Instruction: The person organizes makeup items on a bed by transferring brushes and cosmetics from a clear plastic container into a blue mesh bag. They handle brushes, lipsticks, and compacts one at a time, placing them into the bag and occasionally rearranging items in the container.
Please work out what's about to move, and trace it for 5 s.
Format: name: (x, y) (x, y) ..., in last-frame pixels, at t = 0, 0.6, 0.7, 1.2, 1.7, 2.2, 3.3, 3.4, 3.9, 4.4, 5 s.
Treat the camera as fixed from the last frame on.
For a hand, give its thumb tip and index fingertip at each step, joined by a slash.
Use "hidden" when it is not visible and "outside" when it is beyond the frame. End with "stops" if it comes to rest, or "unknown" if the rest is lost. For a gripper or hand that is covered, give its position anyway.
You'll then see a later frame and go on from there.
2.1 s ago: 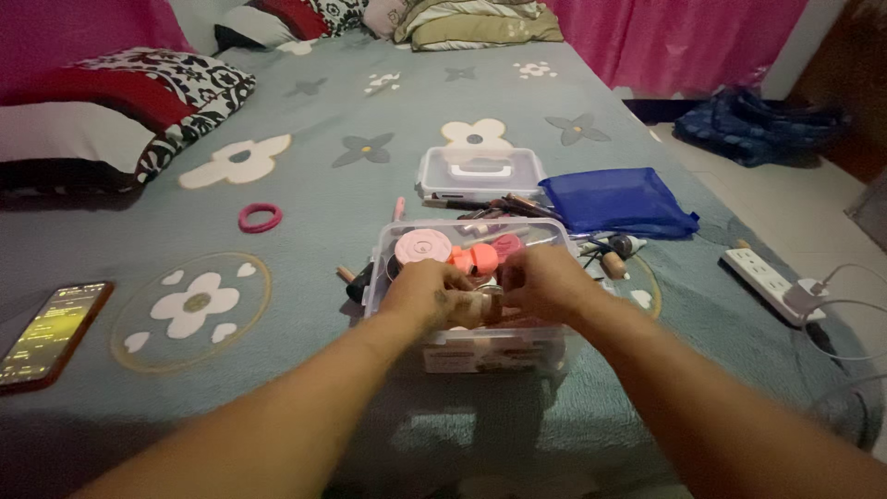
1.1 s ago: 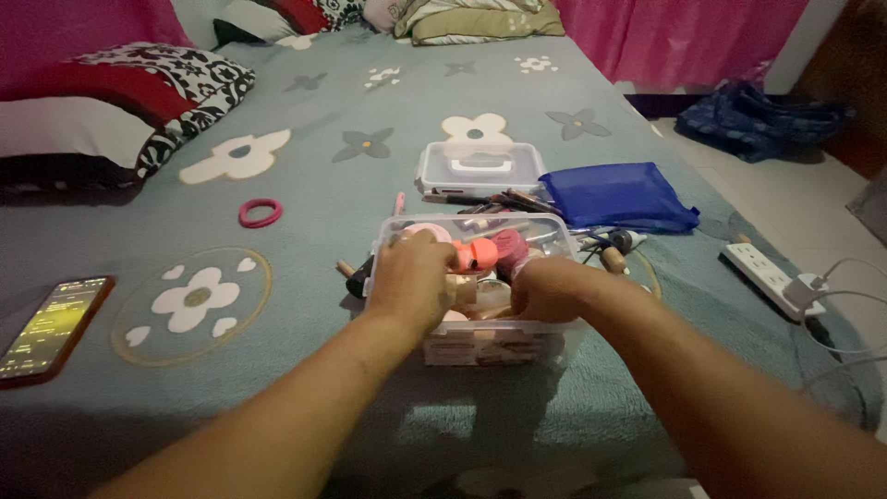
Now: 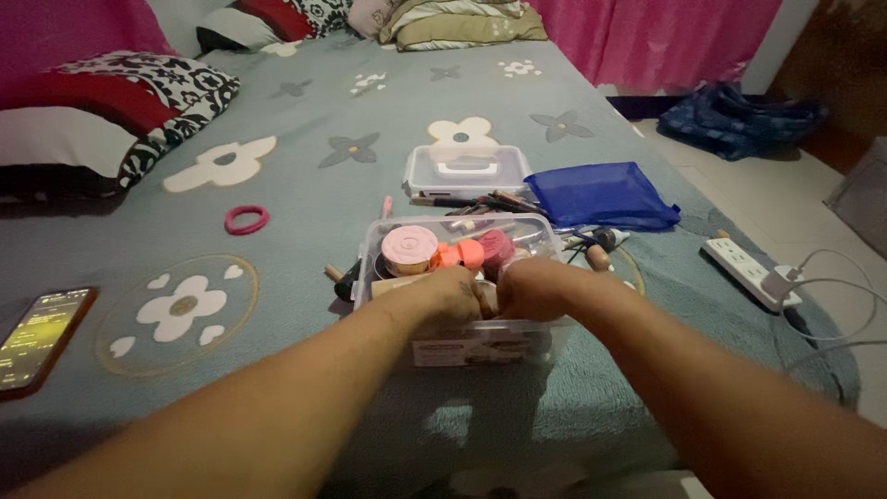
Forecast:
beige foundation tube: (396, 286) (396, 286) (396, 286) (396, 286) (396, 286) (396, 286) (444, 278) (446, 279) (446, 277) (446, 278) (307, 304)
left hand: (472, 321)/(483, 320) (479, 309)/(491, 315) (480, 306)/(487, 309) (478, 302)/(475, 302) (473, 310)/(464, 293) (446, 304)/(439, 293) (431, 290)/(426, 276) (431, 291)/(426, 277) (431, 288)/(429, 274) (432, 291)/(428, 277) (375, 270)/(367, 271)
right hand: (509, 313)/(519, 315) (499, 317)/(515, 316) (494, 313)/(505, 313) (503, 312)/(515, 301) (512, 319)/(512, 311) (530, 282)/(528, 274) (623, 240)/(627, 234) (627, 241)/(631, 236) (594, 252)/(611, 245) (579, 245)/(595, 245) (563, 253)/(564, 261)

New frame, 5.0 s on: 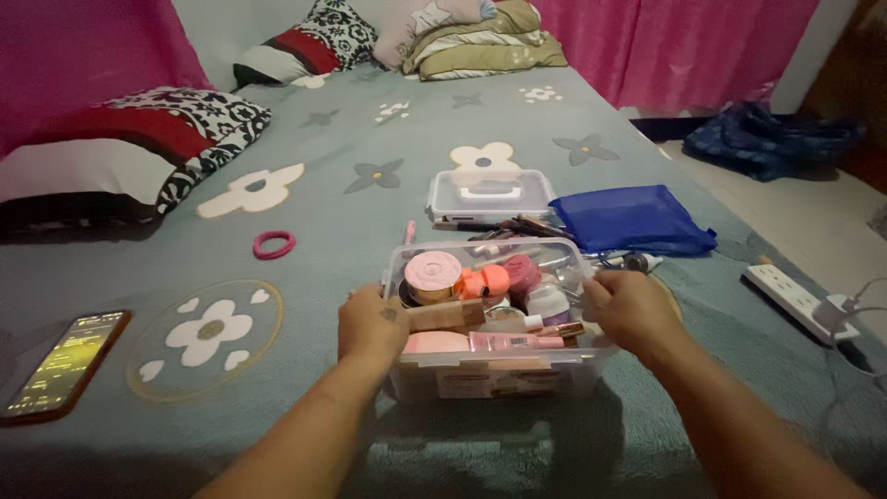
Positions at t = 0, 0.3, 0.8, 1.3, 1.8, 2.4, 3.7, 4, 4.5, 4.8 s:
clear plastic container: (495, 320) (479, 324) (378, 344) (357, 339) (379, 321) stops
black bottle with gold band: (368, 311) (368, 311) (368, 311) (368, 311) hidden hidden (395, 332) (395, 346) stops
left hand: (396, 301)/(388, 302) (380, 311)/(372, 313) (280, 317)/(275, 323) (278, 292)/(255, 313) (378, 251)/(370, 250) (410, 262)/(388, 238) (383, 348)/(354, 369) (377, 333)/(350, 343) (368, 326)/(371, 318) (369, 318)/(364, 312)
right hand: (586, 284)/(587, 292) (579, 288)/(579, 297) (481, 304)/(486, 314) (466, 296)/(466, 298) (529, 326)/(531, 339) (531, 327)/(532, 345) (537, 310)/(534, 328) (540, 302)/(537, 315) (621, 236)/(608, 253) (631, 230)/(624, 242)

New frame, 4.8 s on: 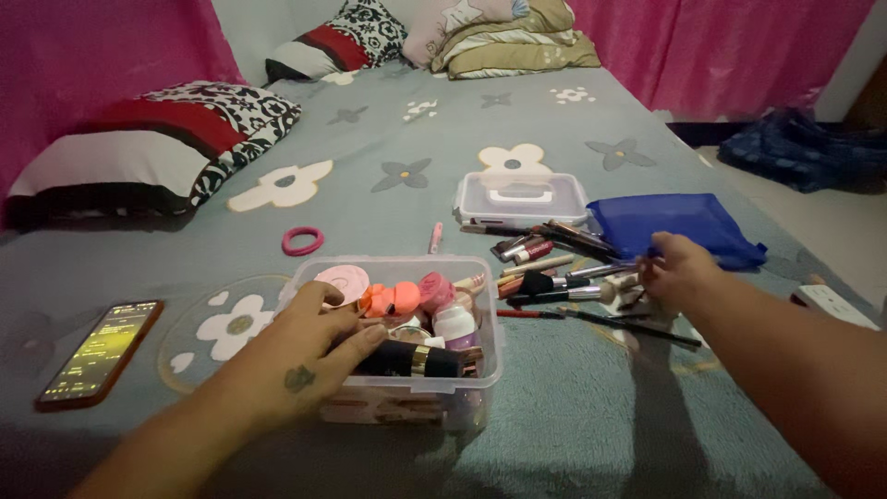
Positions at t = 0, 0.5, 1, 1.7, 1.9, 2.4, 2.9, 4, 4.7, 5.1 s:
blue mesh bag: (674, 226) (684, 221) (675, 234) (644, 316) (615, 351) (570, 376) (565, 382) (553, 400) (552, 401) (546, 404)
black bottle with gold band: (410, 360) (409, 362) (334, 352) stops
thin black makeup brush: (633, 327) (633, 327) (633, 327) (620, 323) (616, 323) (609, 321) (601, 324) (536, 261) hidden hidden
left hand: (383, 331)/(378, 322) (392, 334)/(386, 331) (503, 280)/(492, 275) (592, 234)/(577, 232) (549, 275)/(549, 268) (526, 286)/(531, 264) (522, 289)/(520, 261) (513, 292)/(517, 285) (505, 297)/(504, 261) (504, 302)/(497, 264)
right hand: (663, 242)/(655, 254) (651, 222)/(646, 236) (643, 210)/(652, 210) (586, 326)/(575, 278) (586, 337)/(582, 310) (628, 313)/(628, 303) (625, 341)/(630, 333) (528, 299)/(553, 247) (505, 331)/(492, 329) (501, 362)/(504, 363)

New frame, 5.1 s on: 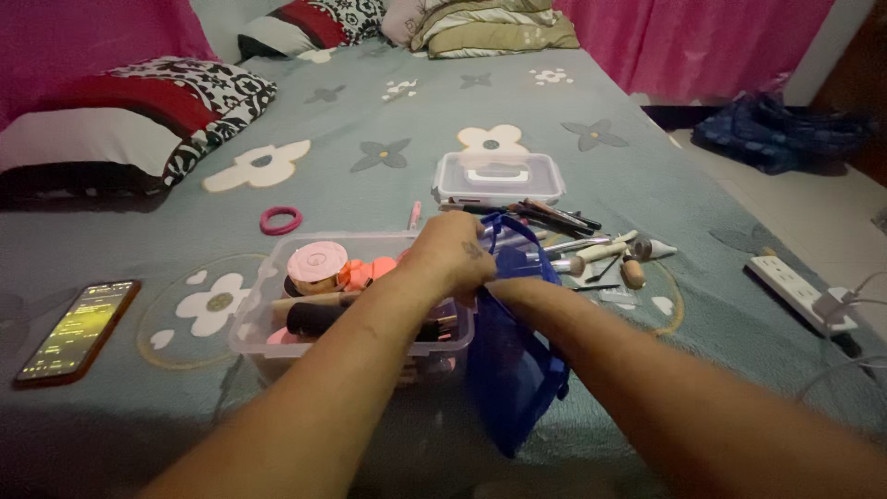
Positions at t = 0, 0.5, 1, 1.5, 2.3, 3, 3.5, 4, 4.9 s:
blue mesh bag: (516, 344) (509, 336) (504, 334) (502, 334) (512, 336) (519, 339) (521, 331) (525, 329) (511, 323)
thin red makeup brush: hidden hidden hidden (530, 240) (495, 249) hidden hidden hidden hidden
left hand: (484, 271)/(478, 235) (487, 261)/(480, 244) (485, 263)/(478, 254) (480, 266)/(479, 254) (485, 268)/(487, 259) (476, 272)/(478, 235) (481, 271)/(484, 234) (460, 269)/(477, 240) (490, 265)/(483, 234)
right hand: (482, 332)/(485, 332) (527, 212)/(526, 217) (526, 291)/(529, 289) (534, 235)/(540, 238) (491, 207)/(494, 212) (481, 276)/(479, 281) (517, 264)/(517, 252) (573, 272)/(552, 244) (574, 251)/(568, 239)

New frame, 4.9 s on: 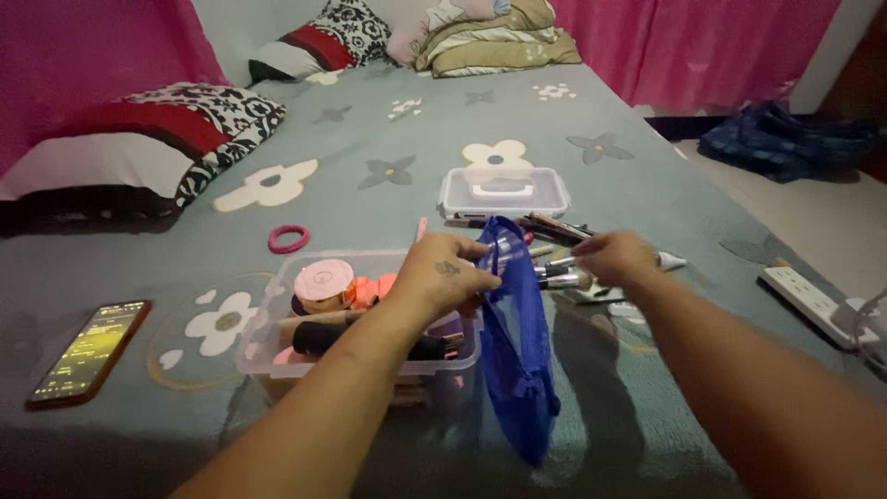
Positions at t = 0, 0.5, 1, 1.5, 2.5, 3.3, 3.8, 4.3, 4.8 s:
blue mesh bag: (518, 341) (522, 341) (519, 344) (521, 345) (531, 354) (524, 345) (525, 345) (524, 345) (526, 353)
makeup brush with black handle and metallic pink ferrule: (559, 281) (561, 279) (569, 204) (554, 201) hidden hidden hidden hidden hidden
large black powder brush: hidden hidden (553, 274) (553, 274) (553, 274) (553, 274) (557, 230) (562, 185) (517, 219)
left hand: (496, 284)/(489, 252) (504, 290)/(495, 253) (510, 288)/(501, 253) (509, 287)/(501, 254) (499, 287)/(496, 253) (497, 289)/(490, 253) (500, 290)/(494, 253) (501, 288)/(497, 250) (499, 287)/(501, 269)
right hand: (581, 267)/(574, 255) (558, 288)/(567, 278) (598, 167)/(606, 184) (563, 152)/(565, 164) (505, 304)/(534, 279) (561, 265)/(559, 256) (540, 295)/(543, 290) (543, 198)/(584, 164) (506, 224)/(531, 184)

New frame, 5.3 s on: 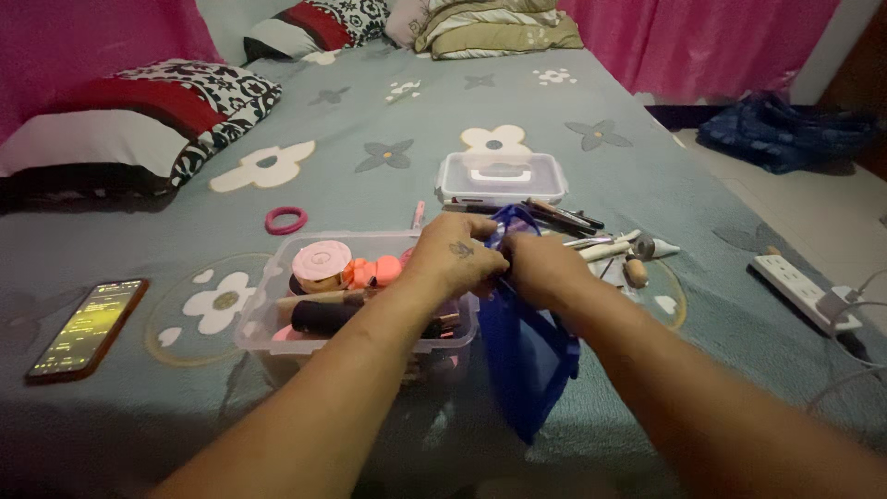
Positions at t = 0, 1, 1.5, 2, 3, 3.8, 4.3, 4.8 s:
cream-handled makeup brush: (545, 235) (545, 235) (545, 235) (534, 247) (503, 281) hidden hidden hidden
left hand: (498, 263)/(503, 233) (500, 265)/(494, 236) (495, 267)/(488, 238) (495, 270)/(490, 238) (502, 268)/(502, 240) (487, 275)/(492, 243) (490, 273)/(491, 237) (486, 274)/(483, 239)
right hand: (504, 273)/(506, 259) (555, 179)/(560, 179) (563, 258)/(560, 248) (511, 276)/(511, 265) (499, 274)/(500, 265) (501, 299)/(499, 298) (539, 198)/(549, 198) (554, 265)/(556, 260)

